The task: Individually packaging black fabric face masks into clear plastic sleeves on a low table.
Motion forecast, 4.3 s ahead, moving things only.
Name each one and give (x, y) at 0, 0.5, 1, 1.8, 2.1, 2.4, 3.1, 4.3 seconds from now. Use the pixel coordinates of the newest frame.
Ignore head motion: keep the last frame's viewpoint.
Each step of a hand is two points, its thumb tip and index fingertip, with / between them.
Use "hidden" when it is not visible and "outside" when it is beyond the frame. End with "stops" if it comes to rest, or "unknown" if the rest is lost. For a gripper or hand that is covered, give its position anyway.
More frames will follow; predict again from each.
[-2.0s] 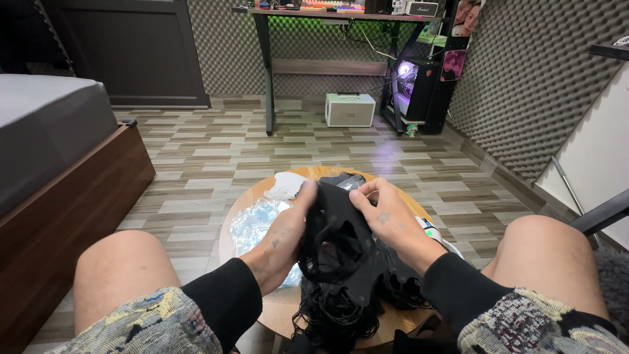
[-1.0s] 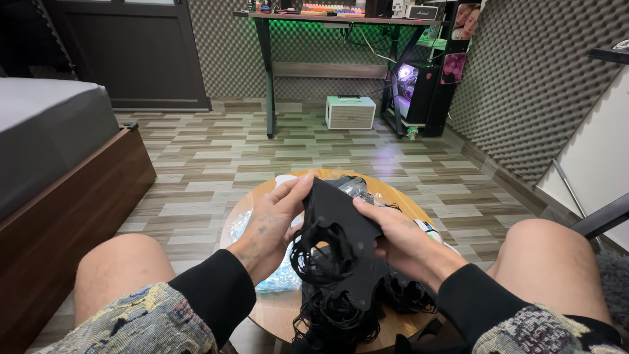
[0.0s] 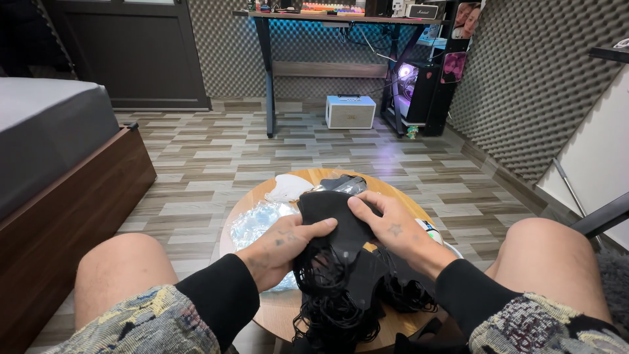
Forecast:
stack of black face masks: (330, 231) (308, 217) (309, 217) (328, 226) (329, 226) (331, 227) (337, 226) (333, 220)
left hand: (333, 221)/(327, 230) (301, 212)/(306, 218) (303, 213)/(307, 219) (320, 215)/(315, 222) (329, 214)/(323, 222) (322, 193)/(323, 222) (327, 183)/(327, 196) (304, 170)/(315, 178)
right hand: (351, 197)/(347, 212) (356, 266)/(362, 245) (363, 266)/(369, 246) (349, 196)/(352, 197) (345, 196)/(351, 196) (348, 196)/(353, 195) (354, 189)/(353, 210) (347, 187)/(349, 214)

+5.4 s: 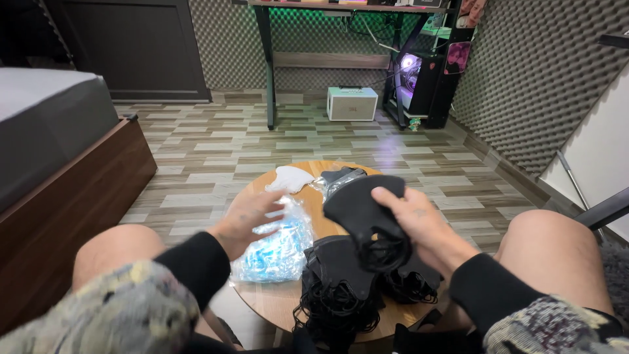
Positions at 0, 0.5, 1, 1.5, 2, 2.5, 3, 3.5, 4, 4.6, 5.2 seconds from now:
stack of black face masks: (368, 216) (368, 224) (370, 229) (367, 235) (366, 232) (362, 238) (354, 244) (358, 243) (391, 202) (369, 198) (348, 206)
clear plastic sleeve: hidden hidden (271, 236) (270, 233) (278, 173) (305, 193) (293, 198) (293, 196) (301, 205) (312, 223) (323, 235)
left hand: (292, 190)/(277, 198) (244, 249)/(233, 248) (245, 259)/(242, 264) (268, 232)/(259, 229) (279, 186)/(274, 158) (295, 204)/(296, 176) (287, 176)/(288, 179) (283, 177)/(286, 185) (301, 185)/(299, 187) (315, 209)/(311, 207) (321, 206)/(316, 202)
right hand: (369, 187)/(373, 194) (376, 198)/(379, 205) (379, 204)/(380, 212) (373, 209)/(375, 217) (376, 205)/(375, 215) (370, 213)/(367, 221) (360, 220)/(357, 220) (364, 219)/(357, 221) (396, 174)/(394, 172) (365, 176)/(365, 173) (350, 216)/(351, 212)

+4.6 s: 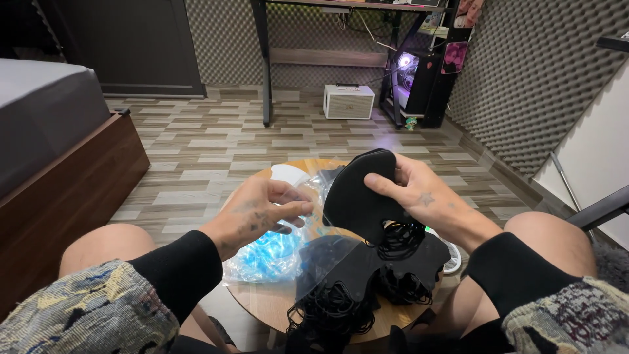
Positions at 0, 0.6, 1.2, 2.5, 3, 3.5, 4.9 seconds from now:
stack of black face masks: (368, 200) (346, 207) (344, 216) (337, 209) (333, 209) (314, 195) (337, 199)
clear plastic sleeve: (310, 224) (321, 237) (334, 218) (333, 210) (337, 209) (317, 193) (338, 197)
left hand: (312, 210)/(309, 207) (319, 207)/(314, 203) (302, 156)/(270, 146) (323, 207)/(314, 200) (328, 208)/(316, 204) (314, 192)/(303, 195) (302, 173)/(316, 176)
right hand: (364, 177)/(364, 174) (348, 217)/(349, 214) (359, 222)/(362, 225) (351, 205)/(344, 216) (348, 196)/(343, 201) (383, 170)/(361, 178) (359, 205)/(351, 205)

